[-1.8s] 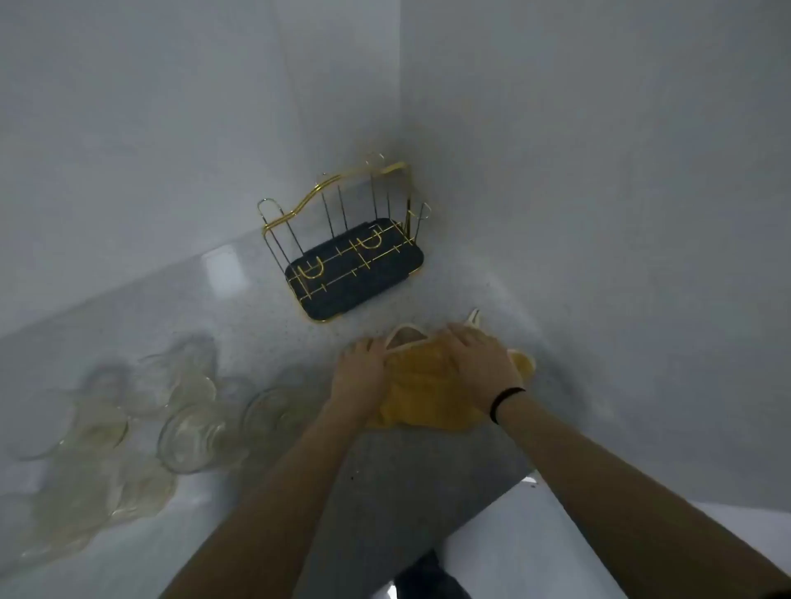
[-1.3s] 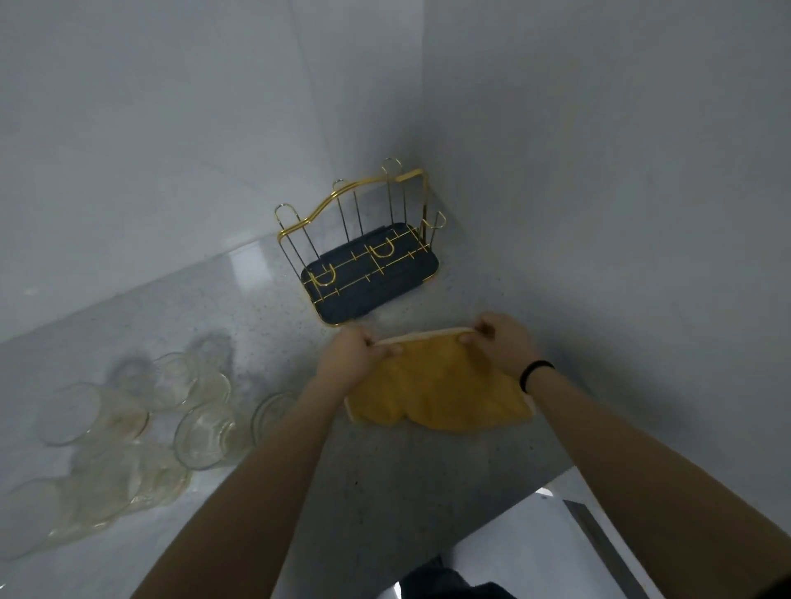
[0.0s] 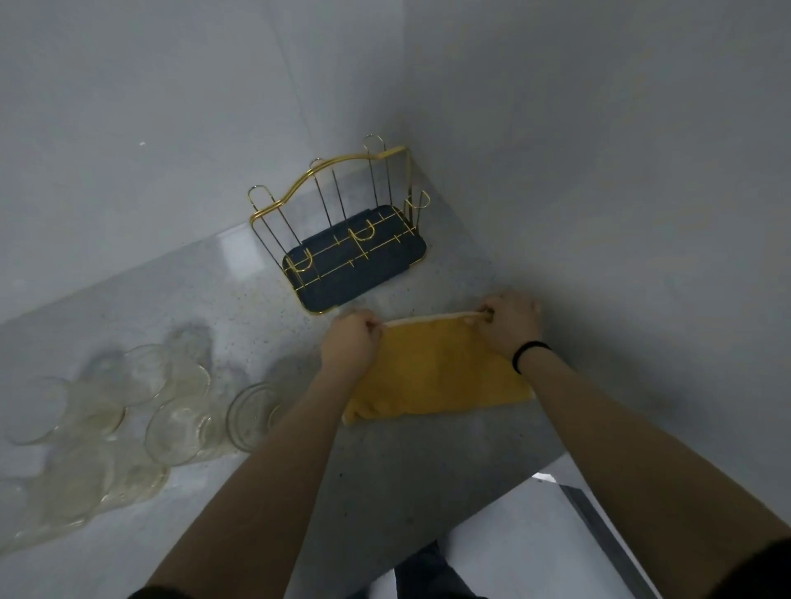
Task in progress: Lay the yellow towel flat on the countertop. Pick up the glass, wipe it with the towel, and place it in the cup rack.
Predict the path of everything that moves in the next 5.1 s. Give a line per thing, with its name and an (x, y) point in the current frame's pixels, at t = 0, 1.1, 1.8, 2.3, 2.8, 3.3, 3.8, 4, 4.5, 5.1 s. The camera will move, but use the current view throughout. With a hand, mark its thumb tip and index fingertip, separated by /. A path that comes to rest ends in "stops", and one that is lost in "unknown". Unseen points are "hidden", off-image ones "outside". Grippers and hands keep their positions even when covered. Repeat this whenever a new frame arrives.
yellow towel: (435, 368) (398, 383) (330, 484) (233, 481) (233, 519) (290, 453) (356, 416) (318, 423) (307, 399) (301, 375)
clear patterned drinking glass: (256, 416) hidden (251, 425) (198, 413) (157, 460) (231, 411) (310, 370) (275, 377) (223, 361) (217, 330)
left hand: (375, 320)/(378, 320) (357, 320)/(360, 327) (279, 439)/(304, 368) (226, 401)/(263, 316) (241, 400)/(298, 382) (271, 359)/(330, 335) (337, 309)/(336, 289) (339, 320)/(355, 299) (270, 281)/(307, 298) (233, 308)/(296, 283)
right hand: (468, 314)/(478, 311) (427, 346)/(411, 358) (333, 429)/(342, 424) (264, 444)/(287, 398) (219, 452)/(270, 379) (317, 370)/(298, 346) (394, 329)/(357, 316) (327, 369)/(343, 308) (346, 307)/(298, 321) (296, 300)/(313, 272)

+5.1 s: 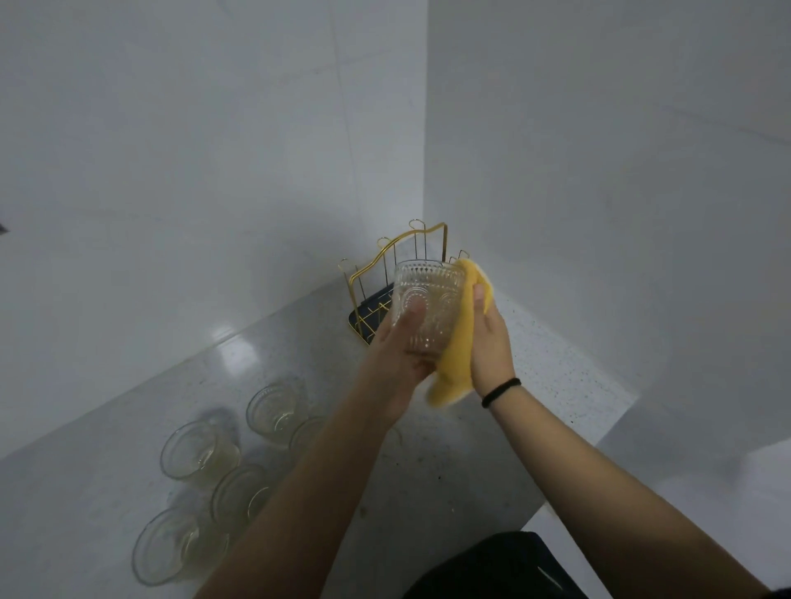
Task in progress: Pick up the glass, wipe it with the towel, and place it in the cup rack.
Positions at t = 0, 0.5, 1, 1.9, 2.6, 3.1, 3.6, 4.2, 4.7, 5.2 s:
yellow towel: (460, 340) (441, 373) (444, 369) (441, 355) (480, 340) (480, 321) (453, 368) (468, 384) (458, 389) (451, 381)
clear patterned drinking glass: (428, 306) (422, 308) (435, 304) (427, 305) (440, 320) (429, 344) (403, 361) (421, 369) (439, 356) (430, 356)
left hand: (422, 300)/(435, 294) (427, 301)/(435, 299) (442, 295)/(435, 286) (418, 277)/(418, 281) (434, 283)/(456, 294) (445, 319)/(450, 318) (431, 341)/(432, 339) (459, 326)/(450, 347) (426, 336)/(428, 322) (428, 314)/(436, 333)
right hand: (475, 280)/(446, 284) (460, 303)/(443, 298) (468, 303)/(467, 281) (467, 295)/(439, 290) (495, 273)/(448, 295) (502, 257)/(463, 275) (446, 393)/(412, 342) (440, 383)/(418, 358) (463, 397)/(409, 363) (431, 406)/(407, 376)

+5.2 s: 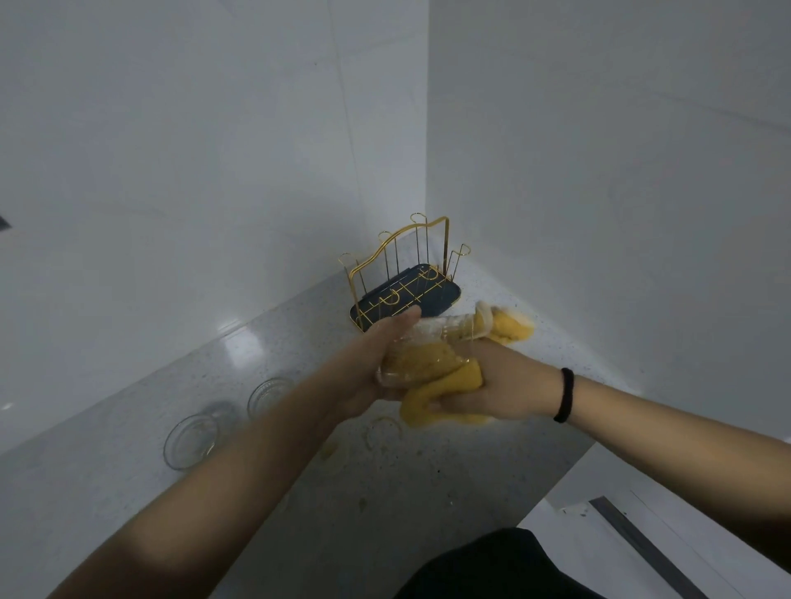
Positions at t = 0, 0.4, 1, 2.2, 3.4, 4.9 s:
yellow towel: (447, 377) (442, 367) (447, 370) (480, 347) (476, 308) (478, 337)
clear patterned drinking glass: (428, 351) (430, 341) (425, 334) (435, 347) (413, 364) (419, 334)
left hand: (425, 309)/(434, 328) (418, 293)/(417, 305) (421, 296)/(413, 300) (428, 301)/(437, 325) (438, 354)/(452, 337) (451, 319)/(441, 322)
right hand: (427, 402)/(404, 371) (426, 399)/(405, 368) (415, 354)/(402, 335) (441, 398)/(422, 366) (473, 331)/(459, 297) (508, 309)/(488, 306)

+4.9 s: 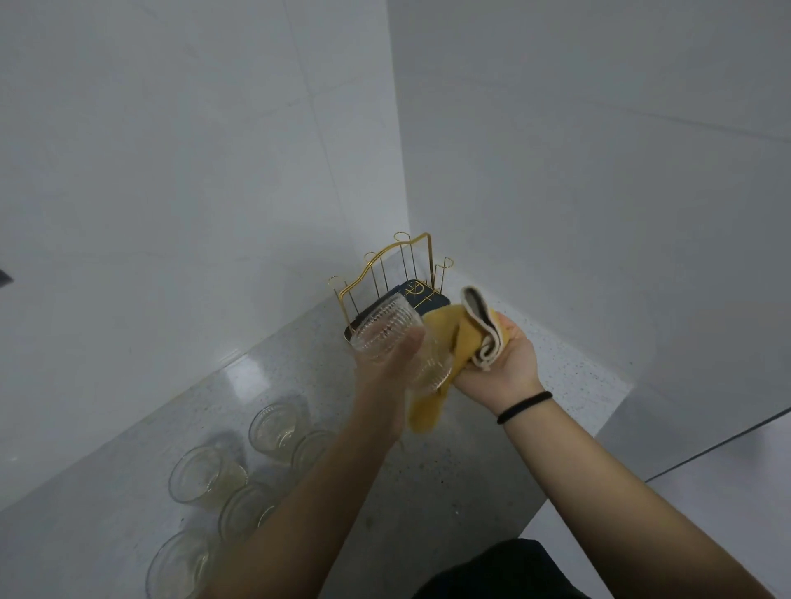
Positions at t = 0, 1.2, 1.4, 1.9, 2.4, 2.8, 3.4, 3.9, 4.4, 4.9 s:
yellow towel: (460, 343) (467, 352) (448, 348) (441, 352) (426, 336) (418, 330) (404, 323) (394, 307) (383, 306) (384, 309)
clear patterned drinking glass: (402, 346) (424, 351) (409, 339) (406, 336) (399, 330) (392, 322) (374, 317) (307, 261) (339, 275) (347, 288)
left hand: (429, 329)/(422, 333) (423, 341)/(426, 344) (416, 328)/(412, 335) (400, 315)/(392, 318) (373, 302)/(402, 319) (366, 296)/(387, 310) (347, 296)/(371, 307) (302, 232)/(276, 240) (348, 254)/(324, 252) (347, 256)/(333, 263)
right hand: (486, 314)/(465, 313) (464, 303)/(458, 331) (450, 295)/(448, 329) (443, 293)/(441, 327) (427, 292)/(427, 320) (423, 282)/(423, 311) (396, 294)/(400, 300) (398, 269)/(400, 277) (385, 271)/(384, 276) (390, 277)/(390, 277)

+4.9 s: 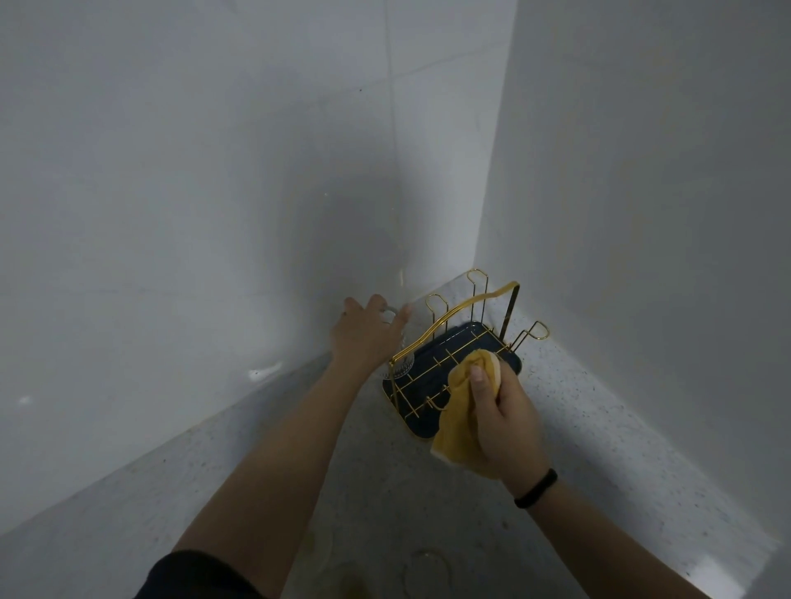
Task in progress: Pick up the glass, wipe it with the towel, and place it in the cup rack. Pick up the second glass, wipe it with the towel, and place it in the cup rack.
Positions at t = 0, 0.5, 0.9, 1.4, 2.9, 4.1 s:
yellow towel: (460, 414) (463, 433) (461, 536) outside outside outside
clear patterned drinking glass: (395, 338) (390, 342) (386, 363) stops
clear patterned drinking glass: (341, 576) (341, 576) (341, 576) (350, 581) (452, 516) (466, 525)
left hand: (405, 303)/(382, 303) (385, 311)/(371, 306) (357, 415)/(356, 412) outside/(353, 545) (476, 538)/(490, 487) (498, 531)/(507, 508)
right hand: (474, 368)/(472, 363) (480, 377)/(471, 377) (458, 464)/(452, 469) (446, 555)/(465, 578) outside/(552, 564) outside/(561, 479)

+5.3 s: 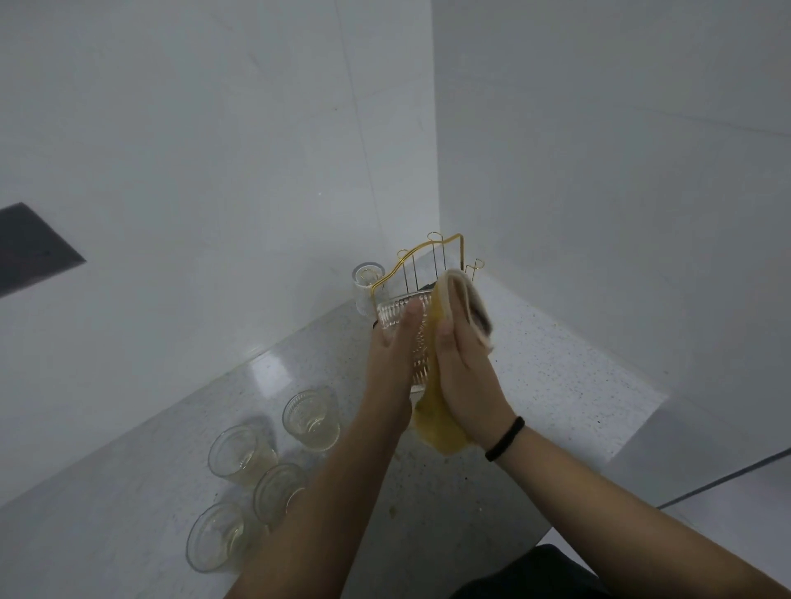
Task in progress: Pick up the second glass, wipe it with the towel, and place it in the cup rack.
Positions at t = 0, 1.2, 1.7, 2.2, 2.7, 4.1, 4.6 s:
yellow towel: (440, 371) (451, 392) (448, 374) (434, 388) (452, 372) (441, 402) (440, 396)
clear patterned drinking glass: (409, 340) (420, 341) (423, 334) (420, 334) (429, 338) (429, 357) (432, 351)
left hand: (418, 296)/(434, 300) (406, 297)/(433, 301) (412, 287)/(444, 304) (403, 293)/(432, 307) (445, 316)/(417, 319) (415, 330)/(414, 325) (417, 327)/(415, 318)
right hand: (440, 309)/(443, 276) (461, 296)/(420, 317) (470, 292)/(442, 289) (445, 310)/(431, 295) (485, 294)/(451, 298) (434, 402)/(396, 362) (423, 375)/(398, 353)

